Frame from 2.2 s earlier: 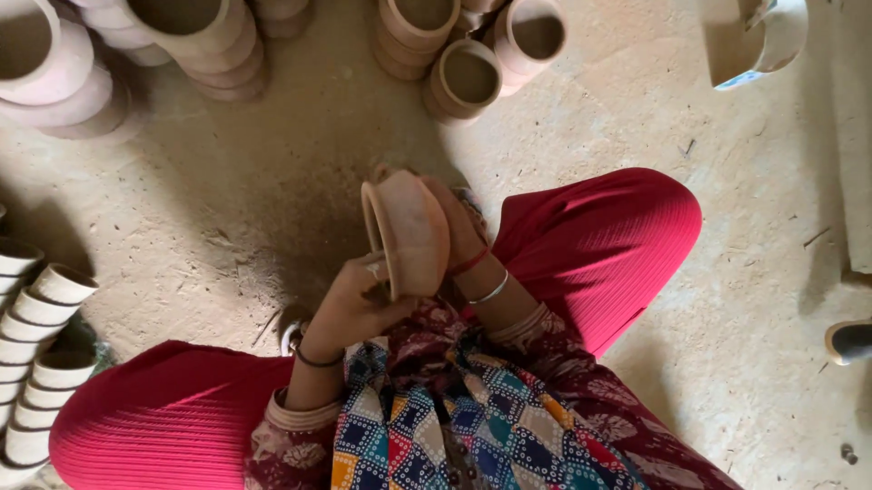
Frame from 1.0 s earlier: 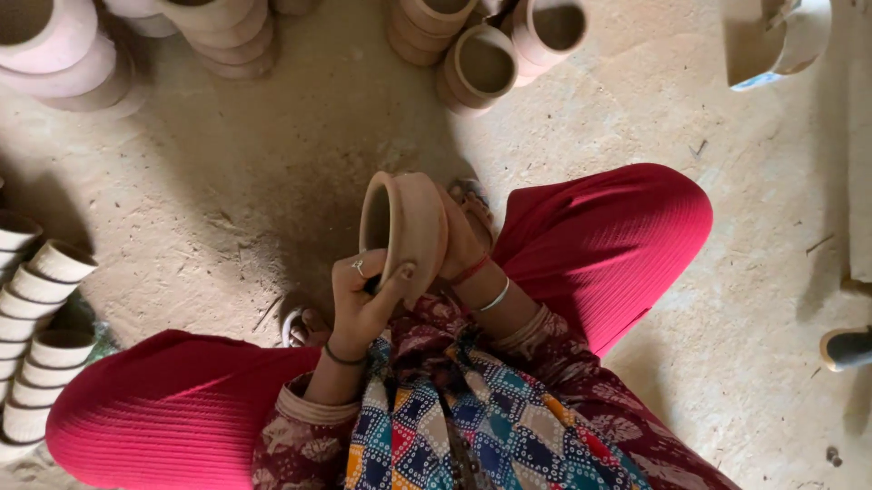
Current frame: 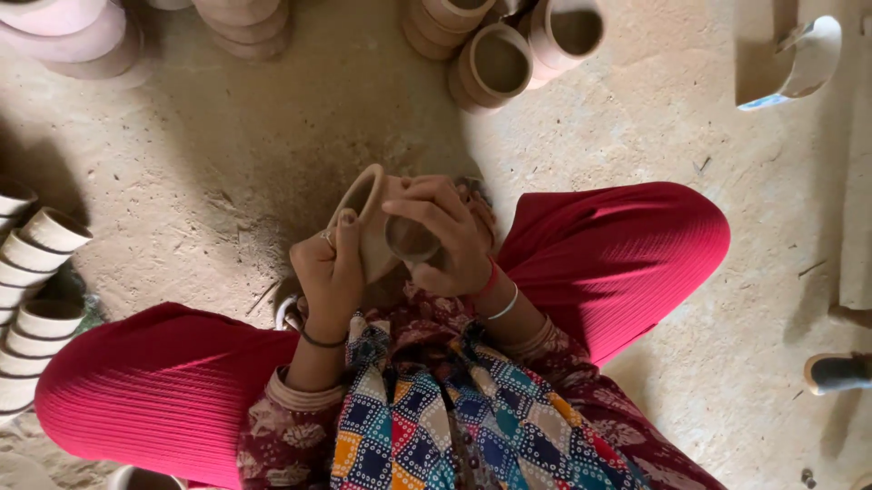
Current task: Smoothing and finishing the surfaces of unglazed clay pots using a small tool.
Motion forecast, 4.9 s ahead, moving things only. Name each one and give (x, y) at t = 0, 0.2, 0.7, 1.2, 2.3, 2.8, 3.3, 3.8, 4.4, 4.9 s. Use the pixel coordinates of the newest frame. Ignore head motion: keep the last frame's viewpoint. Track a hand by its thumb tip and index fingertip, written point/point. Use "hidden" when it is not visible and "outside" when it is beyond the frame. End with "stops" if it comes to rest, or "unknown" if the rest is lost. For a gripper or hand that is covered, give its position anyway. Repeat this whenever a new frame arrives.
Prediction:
unglazed clay pot: (371, 225) (377, 231) (381, 234) (412, 238) (510, 11) (506, 9) (530, 36) stops
unglazed clay pot: hidden hidden hidden hidden hidden hidden hidden outside (360, 135) (385, 176)
small metal ring scraper: (413, 237) (405, 232) (422, 235) (448, 168) hidden hidden hidden (352, 159) (402, 160) (459, 162)
left hand: (347, 213)/(351, 266) (354, 219)/(356, 267) (355, 222)/(347, 270) (383, 239)/(357, 254) (468, 77)/(481, 74) (469, 76)/(475, 74) (468, 45)/(479, 7) outside (287, 106)/(291, 110) (363, 202)/(316, 151)
right hand: (411, 252)/(395, 197) (397, 257)/(388, 200) (415, 257)/(401, 205) (463, 166)/(426, 154) (431, 143)/(424, 135) (436, 145)/(429, 131) (380, 142)/(373, 122) (351, 163)/(349, 138) (416, 139)/(389, 117) (458, 173)/(462, 126)

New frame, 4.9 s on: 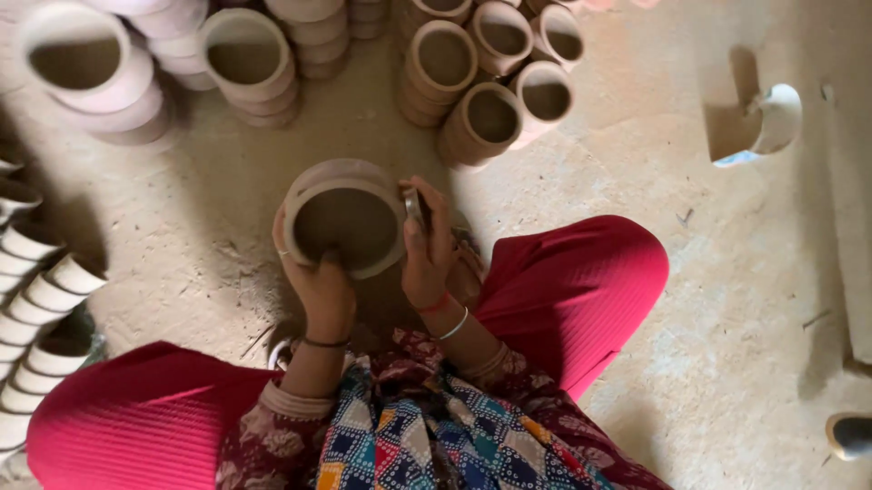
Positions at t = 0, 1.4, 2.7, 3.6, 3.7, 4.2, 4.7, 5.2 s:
unglazed clay pot: (345, 220) (372, 280) (365, 229) (386, 301) (395, 297) (392, 253) (370, 262) (377, 266)
small metal ring scraper: (414, 208) (408, 248) (433, 226) (403, 224) (404, 225) (432, 203) (380, 284) (386, 291)
left hand: (337, 251)/(294, 206) (348, 241)/(352, 228) (377, 269)/(324, 225) (356, 279)/(357, 246) (360, 271)/(360, 229) (361, 265)/(373, 282) (350, 269)/(376, 273) (337, 259)/(349, 277)
right hand: (413, 217)/(415, 178) (397, 260)/(388, 224) (437, 231)/(433, 203) (404, 229)/(387, 216) (413, 211)/(395, 203) (429, 224)/(423, 196) (354, 290)/(367, 249) (373, 304)/(375, 268)

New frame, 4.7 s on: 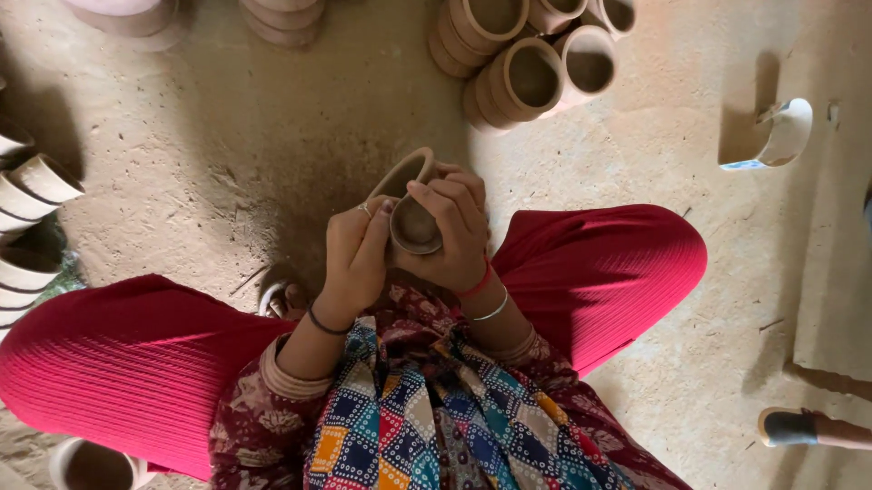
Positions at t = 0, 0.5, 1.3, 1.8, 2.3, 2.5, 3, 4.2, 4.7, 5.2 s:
unglazed clay pot: (403, 201) (402, 208) (372, 210) (413, 206) (439, 212) (424, 205) (379, 192) (391, 205) (421, 208) (410, 221)
small metal ring scraper: (416, 226) (413, 236) (409, 246) (478, 172) (493, 198) (450, 224) (429, 250) (427, 236) (527, 181) (472, 237)
left hand: (382, 204)/(407, 214) (361, 193)/(369, 215) (321, 175)/(335, 213) (382, 196)/(388, 211) (418, 207)/(395, 241) (403, 201)/(391, 246) (334, 177)/(342, 231) (339, 180)/(349, 239) (352, 216)/(397, 184) (422, 290)/(427, 199)
right hand: (382, 228)/(412, 185) (396, 247)/(409, 209) (387, 247)/(402, 207) (435, 194)/(463, 155) (470, 212)/(491, 162) (424, 224)/(451, 182) (410, 254)/(429, 216) (392, 244)/(425, 197) (542, 208)/(516, 161) (459, 251)/(457, 202)

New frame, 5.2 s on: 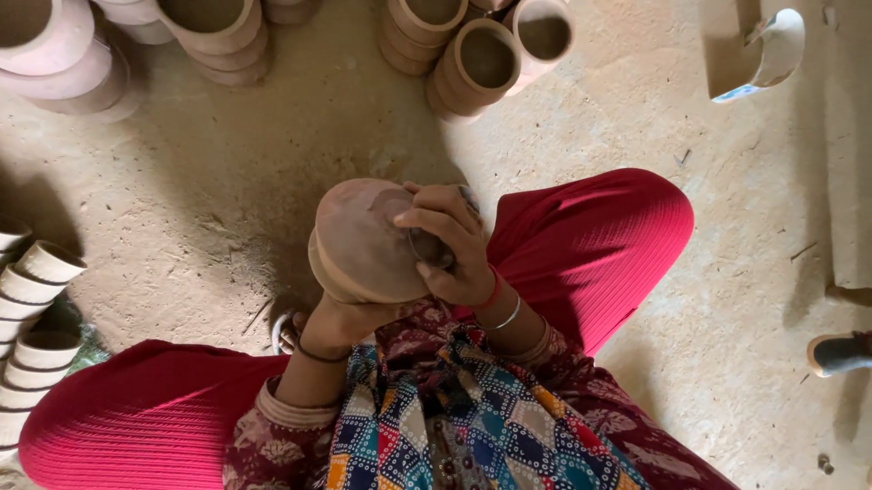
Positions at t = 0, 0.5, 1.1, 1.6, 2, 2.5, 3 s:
small metal ring scraper: (429, 246) (421, 216) (448, 173) (423, 246) (424, 235) (416, 185) (439, 213)
left hand: (395, 308)/(385, 213) (409, 293)/(421, 271) (376, 309)/(384, 204) (407, 314)/(400, 231) (410, 305)/(422, 262) (411, 308)/(417, 279) (363, 313)/(380, 211)
right hand: (421, 262)/(403, 216) (415, 222)/(401, 187) (456, 188)/(427, 149) (418, 254)/(391, 215) (422, 244)/(402, 197) (425, 195)/(395, 166) (448, 222)/(412, 187)

